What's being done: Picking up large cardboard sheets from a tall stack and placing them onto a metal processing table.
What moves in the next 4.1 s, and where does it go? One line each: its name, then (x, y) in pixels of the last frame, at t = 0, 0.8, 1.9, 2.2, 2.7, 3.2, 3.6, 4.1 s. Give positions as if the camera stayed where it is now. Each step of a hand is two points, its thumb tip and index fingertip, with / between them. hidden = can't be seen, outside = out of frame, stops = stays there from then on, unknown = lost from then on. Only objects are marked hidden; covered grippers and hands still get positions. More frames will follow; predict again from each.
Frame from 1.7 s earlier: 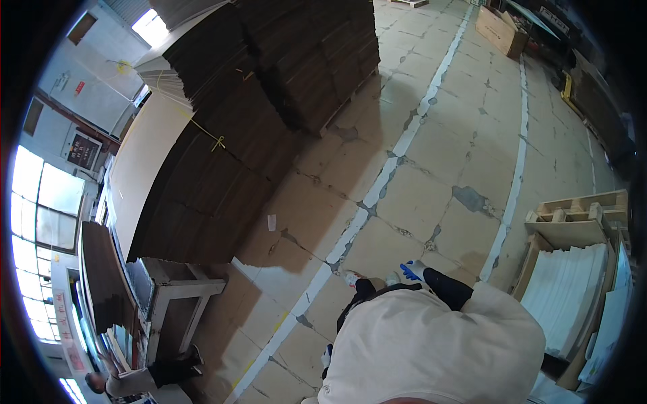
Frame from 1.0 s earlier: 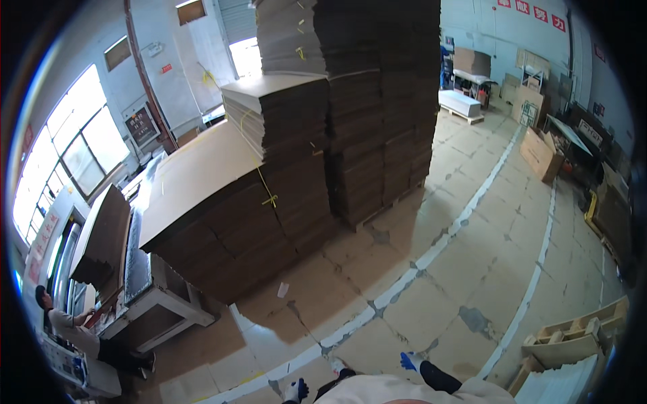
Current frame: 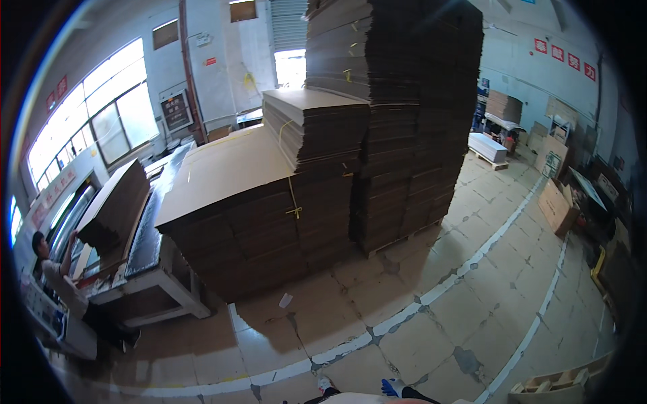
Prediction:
left hand: (279, 398)/(281, 402) outside (288, 403)/outside stops

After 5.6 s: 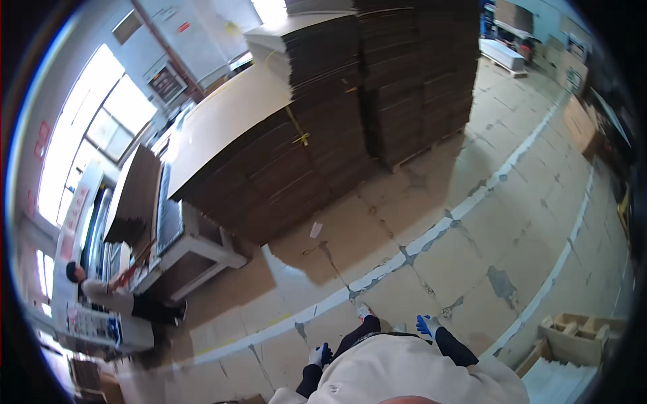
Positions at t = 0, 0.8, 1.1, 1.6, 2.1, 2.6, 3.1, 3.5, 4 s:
left hand: (325, 343)/(327, 348) (354, 311)/(353, 316) (375, 282)/(371, 284) (425, 223)/(421, 230) (410, 228)/(410, 237) (452, 175)/(454, 180) (456, 178)/(455, 181) (471, 152)/(470, 156) (448, 164)/(446, 165)
right hand: (418, 317)/(418, 321) (445, 328)/(441, 331) (457, 325)/(454, 327) (496, 287)/(491, 290) (499, 261)/(497, 264) (517, 202)/(514, 207) (515, 255)/(511, 260) (508, 238)/(503, 240) (512, 216)/(508, 221)

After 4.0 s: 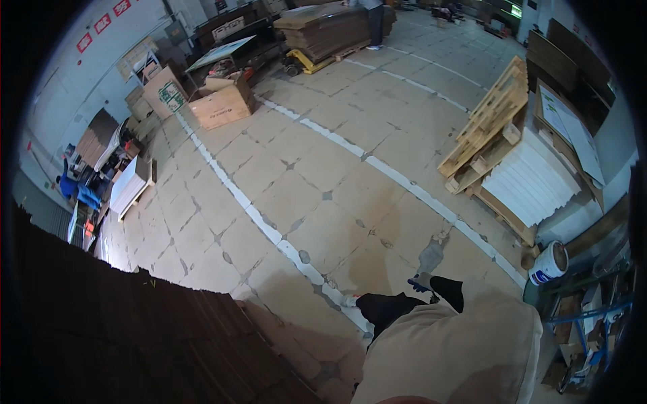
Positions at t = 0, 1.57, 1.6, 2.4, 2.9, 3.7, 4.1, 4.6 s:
left hand: (353, 371)/(356, 374) (333, 401)/(340, 396) outside/(350, 400) (462, 364)/(457, 358) (459, 378)/(456, 373) outside outside outside
right hand: (408, 280)/(413, 285) (318, 275)/(323, 275) (310, 275)/(316, 274) outside outside outside outside outside

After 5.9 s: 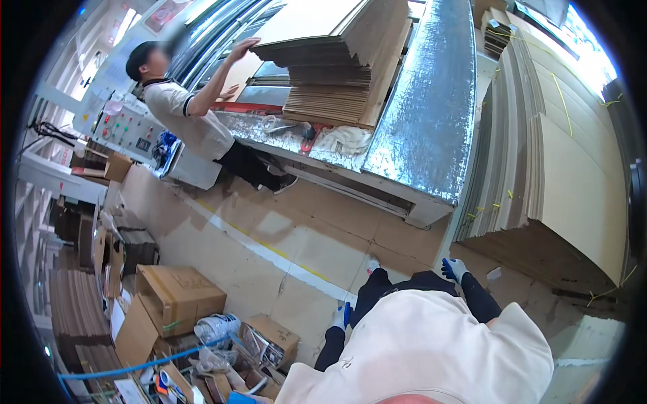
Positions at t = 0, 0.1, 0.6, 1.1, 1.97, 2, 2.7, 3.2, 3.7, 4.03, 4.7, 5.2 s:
left hand: (349, 302)/(351, 308) (337, 289)/(341, 295) (335, 254)/(337, 262) (350, 253)/(349, 258) (355, 253)/(351, 250) (355, 253)/(351, 250) (352, 260)/(351, 268) (347, 266)/(342, 264) (352, 264)/(348, 261) (347, 269)/(343, 264) (347, 275)/(344, 270) (353, 268)/(351, 270)
right hand: (445, 258)/(443, 263) (443, 254)/(440, 260) (445, 265)/(440, 270) (449, 275)/(444, 280) (450, 267)/(445, 270) (450, 266)/(445, 269) (446, 271)/(442, 275) (439, 266)/(435, 270) (440, 274)/(437, 278) (440, 269)/(436, 274) (441, 271)/(436, 274) (445, 274)/(441, 278)

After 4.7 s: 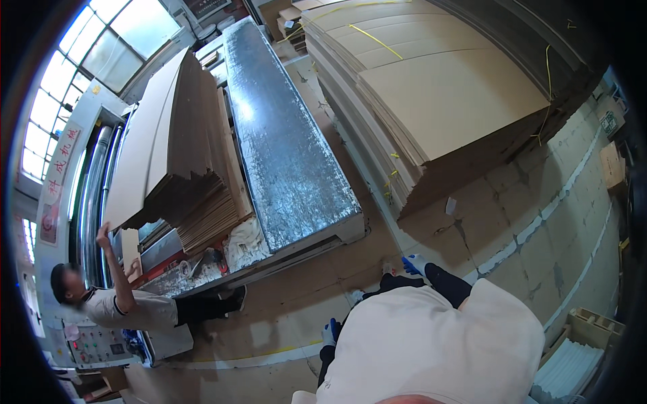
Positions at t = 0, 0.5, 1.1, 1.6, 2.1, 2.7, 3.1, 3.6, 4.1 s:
left hand: (341, 325)/(335, 324) (339, 317)/(340, 319) (337, 317)/(343, 321) (336, 318)/(340, 323) (333, 318)/(340, 322) (337, 317)/(343, 322) (338, 309)/(343, 315) (339, 290)/(342, 296) (359, 342)/(361, 349)
right hand: (404, 257)/(403, 262) (408, 256)/(409, 261) (406, 254)/(407, 261) (406, 257)/(407, 263) (408, 258)/(408, 263) (411, 253)/(410, 260) (418, 247)/(417, 253) (439, 254)/(436, 260) (454, 311)/(456, 310)

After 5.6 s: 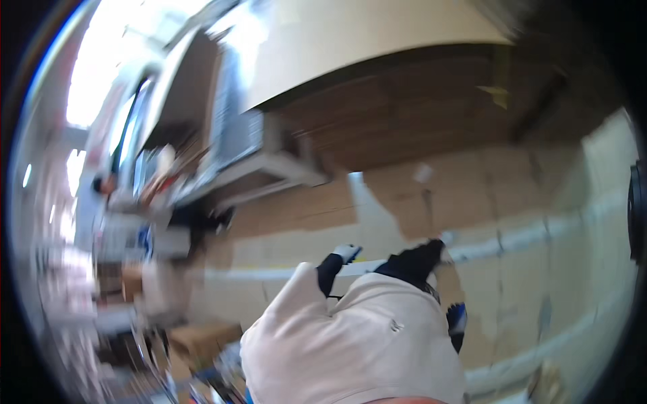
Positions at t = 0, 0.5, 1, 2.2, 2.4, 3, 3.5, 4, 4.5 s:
left hand: (362, 244)/(357, 253) (522, 184)/(515, 187) (535, 173)/(531, 175) (616, 152)/(614, 155) (615, 149)/(613, 152) (615, 108)/(614, 112) (603, 84)/(604, 89) (580, 52)/(582, 55) (552, 18)/(555, 22)
right hand: (462, 303)/(455, 303) (489, 322)/(485, 319) (547, 294)/(545, 292) (624, 237)/(621, 237) unknown

